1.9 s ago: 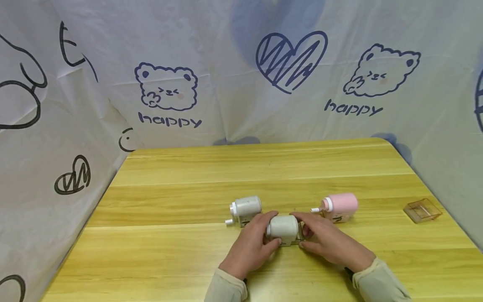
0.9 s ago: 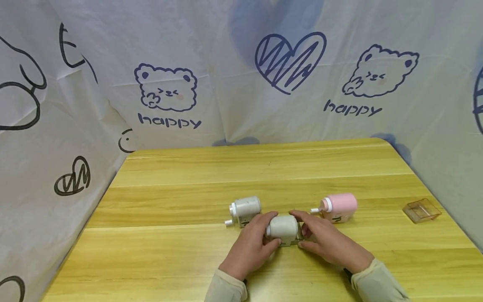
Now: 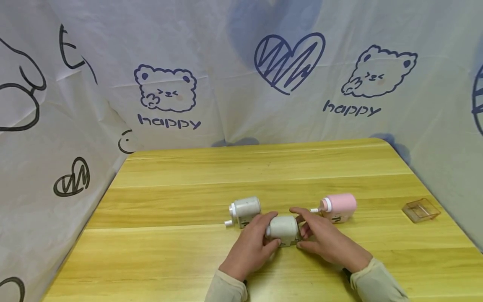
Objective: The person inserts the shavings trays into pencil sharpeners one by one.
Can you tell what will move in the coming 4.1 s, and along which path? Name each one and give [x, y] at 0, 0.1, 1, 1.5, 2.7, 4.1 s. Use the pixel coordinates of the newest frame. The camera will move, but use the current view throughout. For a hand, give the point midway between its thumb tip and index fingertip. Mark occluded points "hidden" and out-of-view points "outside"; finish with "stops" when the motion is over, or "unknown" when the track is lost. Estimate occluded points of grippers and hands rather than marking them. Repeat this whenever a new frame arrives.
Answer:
grey pencil sharpener: [282, 230] [282, 230] [282, 230] [282, 229] [282, 229] [287, 206]
clear grey shavings tray: [297, 238] [296, 238] [292, 240] [291, 241] [287, 242] hidden
left hand: [275, 222] [275, 222] [275, 222] [276, 222] [276, 221] [279, 198]
right hand: [290, 223] [289, 223] [288, 224] [287, 224] [284, 224] [346, 200]

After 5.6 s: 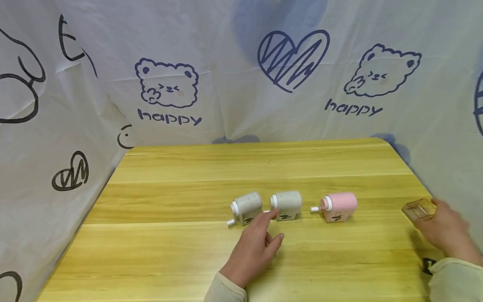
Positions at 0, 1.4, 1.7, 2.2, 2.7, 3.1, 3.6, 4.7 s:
clear pinkish shavings tray: [420, 211] [414, 212] [410, 214] [399, 206] [383, 199] [371, 212] [358, 234] [342, 241]
left hand: [277, 219] [276, 218] [277, 220] [277, 221] [277, 222] [278, 222] [278, 222] [296, 224]
right hand: [416, 205] [410, 207] [407, 209] [394, 201] [380, 199] [370, 211] [360, 229] [344, 236]

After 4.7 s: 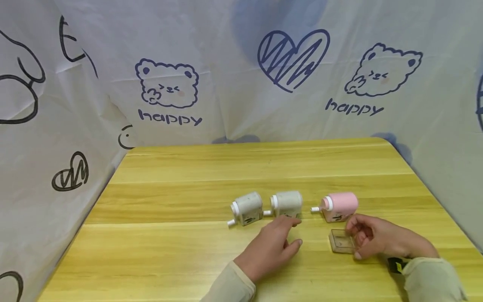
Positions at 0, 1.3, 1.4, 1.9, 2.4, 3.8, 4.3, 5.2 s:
pink pencil sharpener: [339, 206] [344, 205] [345, 205] [344, 205] [339, 202] [305, 236] stops
clear pinkish shavings tray: [343, 242] [344, 241] [344, 242] [343, 241] [344, 241] [343, 240] [339, 236] [334, 235]
left hand: [296, 225] [335, 198] [335, 198] [335, 201] [332, 199] [294, 229] stops
right hand: [345, 237] [346, 237] [346, 237] [347, 236] [346, 236] [346, 237] [341, 233] [335, 231]

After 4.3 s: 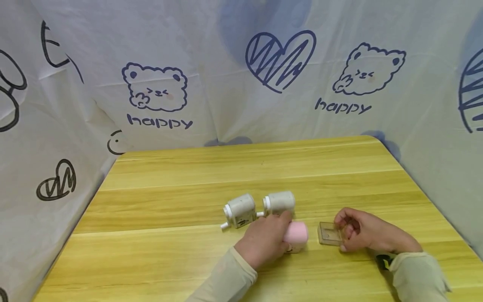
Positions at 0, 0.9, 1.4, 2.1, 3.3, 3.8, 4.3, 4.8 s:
clear pinkish shavings tray: [331, 234] [326, 233] [324, 232] [322, 233] [320, 235] [318, 236] [317, 237] [312, 238]
right hand: [333, 231] [327, 229] [325, 229] [324, 230] [321, 232] [320, 233] [318, 232] [315, 233]

